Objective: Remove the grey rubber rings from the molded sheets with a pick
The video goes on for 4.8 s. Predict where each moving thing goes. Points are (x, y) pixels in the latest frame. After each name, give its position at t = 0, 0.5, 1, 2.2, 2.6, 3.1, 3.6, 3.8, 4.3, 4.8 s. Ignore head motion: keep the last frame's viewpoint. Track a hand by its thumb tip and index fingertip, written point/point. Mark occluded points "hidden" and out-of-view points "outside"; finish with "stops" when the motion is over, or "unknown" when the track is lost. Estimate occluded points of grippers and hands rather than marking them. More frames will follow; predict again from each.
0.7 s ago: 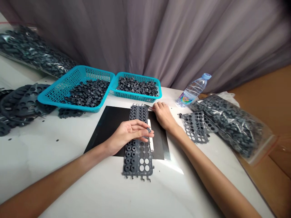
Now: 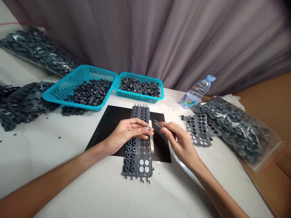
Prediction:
pink-handled thread snips: (159, 124) (159, 128) (158, 129) (158, 130) (157, 132) (157, 133) (159, 132) (159, 132) (158, 134) (157, 134)
left hand: (150, 130)/(149, 127) (149, 128)/(148, 126) (150, 130)/(146, 127) (151, 130)/(149, 128) (150, 130)/(147, 130) (150, 131)/(146, 126) (151, 132)/(145, 128) (151, 132)/(145, 128) (151, 132)/(144, 128) (151, 134)/(142, 133)
right hand: (163, 130)/(159, 128) (164, 131)/(159, 136) (161, 132)/(154, 131) (159, 134)/(155, 128) (161, 135)/(154, 129) (161, 136)/(154, 130) (163, 134)/(156, 128) (163, 134)/(156, 129) (162, 135)/(154, 130) (161, 136)/(154, 131)

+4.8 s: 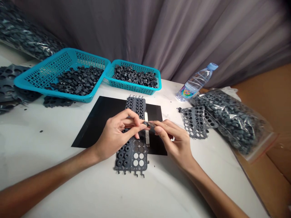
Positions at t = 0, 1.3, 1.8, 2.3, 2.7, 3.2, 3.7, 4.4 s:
left hand: (145, 126)/(136, 125) (146, 127)/(136, 125) (147, 127)/(136, 120) (147, 127)/(137, 119) (146, 128)/(137, 120) stops

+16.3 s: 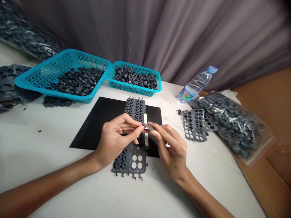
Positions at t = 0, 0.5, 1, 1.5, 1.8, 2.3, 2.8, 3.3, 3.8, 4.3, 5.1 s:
pink-handled thread snips: (150, 127) (152, 127) (150, 128) (151, 128) (156, 123) (159, 117) (167, 117) stops
white pen-shaped pick: (146, 134) (146, 134) (146, 134) (146, 134) (146, 134) (146, 134) (146, 134) (146, 134) (146, 134) (146, 134) (155, 128)
small grey rubber ring: (144, 125) (145, 125) (144, 125) (145, 125) (145, 125) (145, 126) (146, 127) (149, 128) (207, 118) hidden hidden
left hand: (144, 128)/(140, 129) (144, 128)/(140, 128) (143, 128)/(139, 128) (144, 128)/(140, 128) (145, 127)/(139, 128) (146, 128)/(142, 126) (147, 130)/(144, 128) (147, 133)/(146, 129) (140, 126)/(140, 126) (136, 125)/(140, 123) (136, 127)/(140, 124)
right hand: (155, 133)/(149, 123) (157, 133)/(152, 123) (154, 133)/(149, 124) (156, 133)/(150, 125) (160, 129)/(155, 120) (160, 119)/(158, 116) (154, 125)/(150, 120) (155, 125)/(154, 129) (210, 119)/(212, 120) (168, 122)/(165, 117) (155, 128)/(156, 123)

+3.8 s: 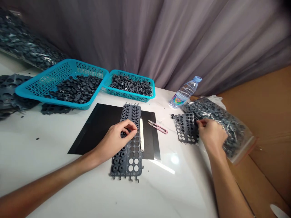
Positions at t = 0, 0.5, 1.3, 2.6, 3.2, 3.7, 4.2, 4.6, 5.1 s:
white pen-shaped pick: (142, 135) (142, 135) (149, 132) (156, 134) (159, 138) (150, 140) (165, 131) (162, 144) (160, 141)
left hand: (136, 130)/(136, 131) (132, 129)/(135, 127) (132, 131)/(136, 128) (133, 130)/(136, 130) (134, 134)/(137, 133) stops
right hand: (199, 122)/(201, 123) (161, 126)/(158, 122) (149, 132)/(150, 127) (153, 133)/(156, 131) (157, 132)/(155, 126) (155, 135)/(144, 131) (157, 127)/(149, 133) (144, 135)/(148, 134) (142, 136)/(142, 136)

